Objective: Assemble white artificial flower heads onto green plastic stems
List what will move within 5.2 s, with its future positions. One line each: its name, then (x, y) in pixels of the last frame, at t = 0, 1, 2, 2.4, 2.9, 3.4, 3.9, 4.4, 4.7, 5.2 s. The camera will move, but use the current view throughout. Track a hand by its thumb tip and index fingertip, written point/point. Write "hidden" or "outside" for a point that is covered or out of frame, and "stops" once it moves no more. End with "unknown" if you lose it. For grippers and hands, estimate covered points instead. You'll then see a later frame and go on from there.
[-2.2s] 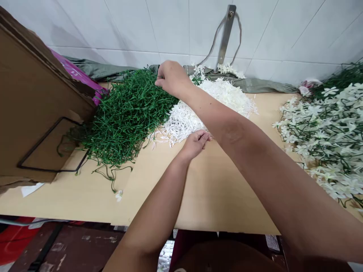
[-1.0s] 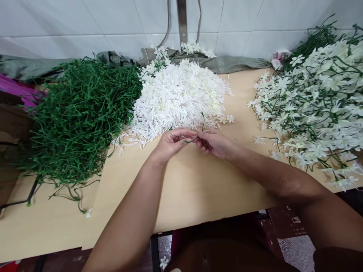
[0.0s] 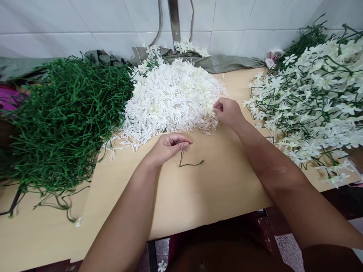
white artificial flower head: (216, 110) (177, 127) (172, 124) (172, 124) (173, 124) (174, 124) (174, 123) (173, 125) stops
left hand: (194, 145)/(192, 143) (182, 128)/(177, 130) (177, 122)/(173, 131) (177, 122)/(172, 131) (177, 123)/(172, 131) (179, 121)/(172, 131) (179, 121)/(172, 131) (178, 121)/(172, 132) (179, 125)/(172, 134) (177, 125)/(173, 134)
right hand: (214, 111)/(214, 111) (178, 124)/(181, 125) (184, 113)/(181, 114) (184, 108)/(184, 111) (187, 118)/(183, 118) (180, 116)/(175, 116) (176, 115)/(172, 116) (181, 125)/(181, 128) (179, 128)/(180, 130) (176, 124)/(176, 127)

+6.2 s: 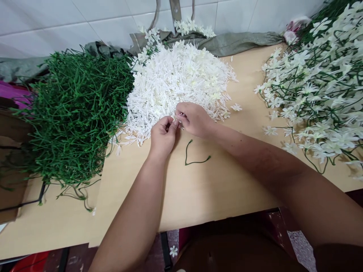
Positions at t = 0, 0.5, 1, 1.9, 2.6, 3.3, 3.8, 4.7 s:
left hand: (182, 120)/(176, 128) (179, 115)/(173, 123) (177, 115)/(170, 122) (175, 115)/(168, 123) (178, 117)/(171, 123) (173, 113)/(167, 120) stops

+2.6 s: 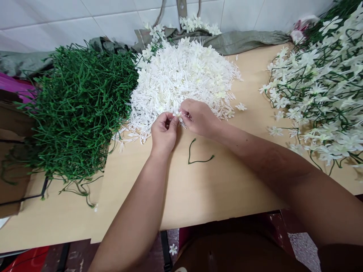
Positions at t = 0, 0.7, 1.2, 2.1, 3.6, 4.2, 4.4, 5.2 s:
left hand: (181, 115)/(175, 121) (178, 110)/(171, 117) (179, 111)/(173, 120) (177, 112)/(172, 119) (175, 111)/(170, 120) (175, 110)/(169, 118) (176, 112)/(168, 117) (180, 118)/(170, 118)
right hand: (182, 115)/(184, 118) (180, 113)/(184, 114) (176, 114)/(183, 113) (177, 115)/(182, 115) (175, 113)/(182, 110) (171, 115)/(180, 111) (173, 117)/(180, 115) (181, 115)/(184, 117)

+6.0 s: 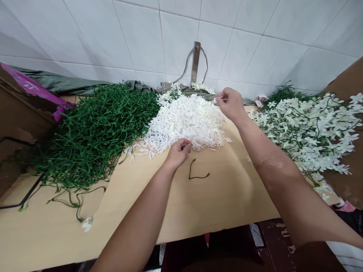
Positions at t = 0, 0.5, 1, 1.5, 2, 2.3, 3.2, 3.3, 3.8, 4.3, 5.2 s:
white artificial flower head: hidden (202, 112) (197, 130) (187, 137) (185, 144) (187, 142) (189, 141) (188, 142) (187, 144) stops
left hand: (192, 144)/(191, 146) (191, 144)/(191, 146) (196, 146)/(190, 135) (186, 136)/(182, 141) (184, 142)/(183, 144) (185, 143)/(184, 146) (186, 144)/(184, 146) (186, 145)/(184, 146) (189, 147)/(186, 147) (189, 146)/(186, 147) (192, 149)/(187, 150)
right hand: (217, 100)/(219, 101) (203, 112)/(204, 112) (192, 132)/(199, 129) (184, 136)/(193, 133) (215, 103)/(217, 104) (216, 124)/(218, 124) (196, 147)/(201, 147) (188, 148)/(193, 148) (190, 145)/(190, 146) (190, 144)/(191, 146) (188, 147)/(191, 149)

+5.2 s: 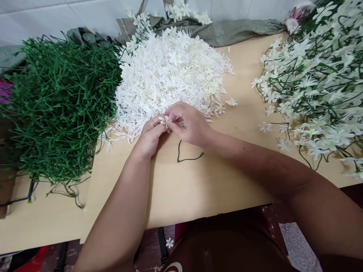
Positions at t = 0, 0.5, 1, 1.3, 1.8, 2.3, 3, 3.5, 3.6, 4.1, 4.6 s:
green V-shaped plastic stem: (181, 160) (181, 160) (181, 160) (181, 160) (163, 144) (161, 144) (163, 146) stops
white artificial flower head: (166, 121) (172, 115) (171, 117) (177, 119) (178, 120) (177, 120) (174, 124) (174, 124) (174, 124) (178, 122) (178, 123)
left hand: (173, 126)/(168, 128) (174, 115)/(165, 115) (174, 112)/(167, 118) (189, 144)/(181, 142) (177, 125)/(173, 123) (175, 121)/(172, 124) (173, 125)/(169, 127) (174, 125)/(170, 128) (176, 124)/(171, 127) stops
right hand: (169, 123)/(171, 125) (167, 118)/(180, 117) (162, 121)/(176, 116) (167, 119)/(180, 117) (172, 124)/(181, 120) (169, 124)/(181, 120) (173, 126)/(181, 124) (166, 129)/(180, 125) (166, 129)/(180, 125) (171, 127)/(182, 124) (170, 126)/(182, 123)

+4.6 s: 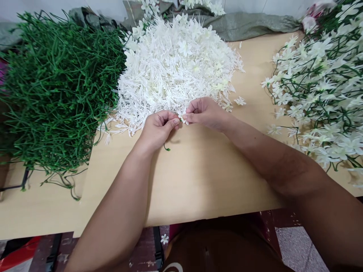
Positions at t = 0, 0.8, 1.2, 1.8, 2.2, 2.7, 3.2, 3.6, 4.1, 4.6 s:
green V-shaped plastic stem: (164, 144) (170, 133) (170, 133) (170, 135) (169, 134) (167, 138) (166, 141) (167, 143) (170, 142) (174, 144)
left hand: (182, 121)/(177, 123) (187, 114)/(177, 116) (185, 115)/(176, 116) (187, 118)/(179, 118) (173, 114)/(173, 121) (180, 114)/(174, 127) (183, 114)/(173, 129) (184, 114)/(173, 129) (185, 113)/(175, 129) (180, 118)/(176, 129)
right hand: (175, 122)/(187, 119) (176, 115)/(186, 112) (177, 119)/(183, 114) (179, 119)/(183, 116) (178, 116)/(182, 110) (175, 118)/(184, 115) (177, 123)/(185, 117) stops

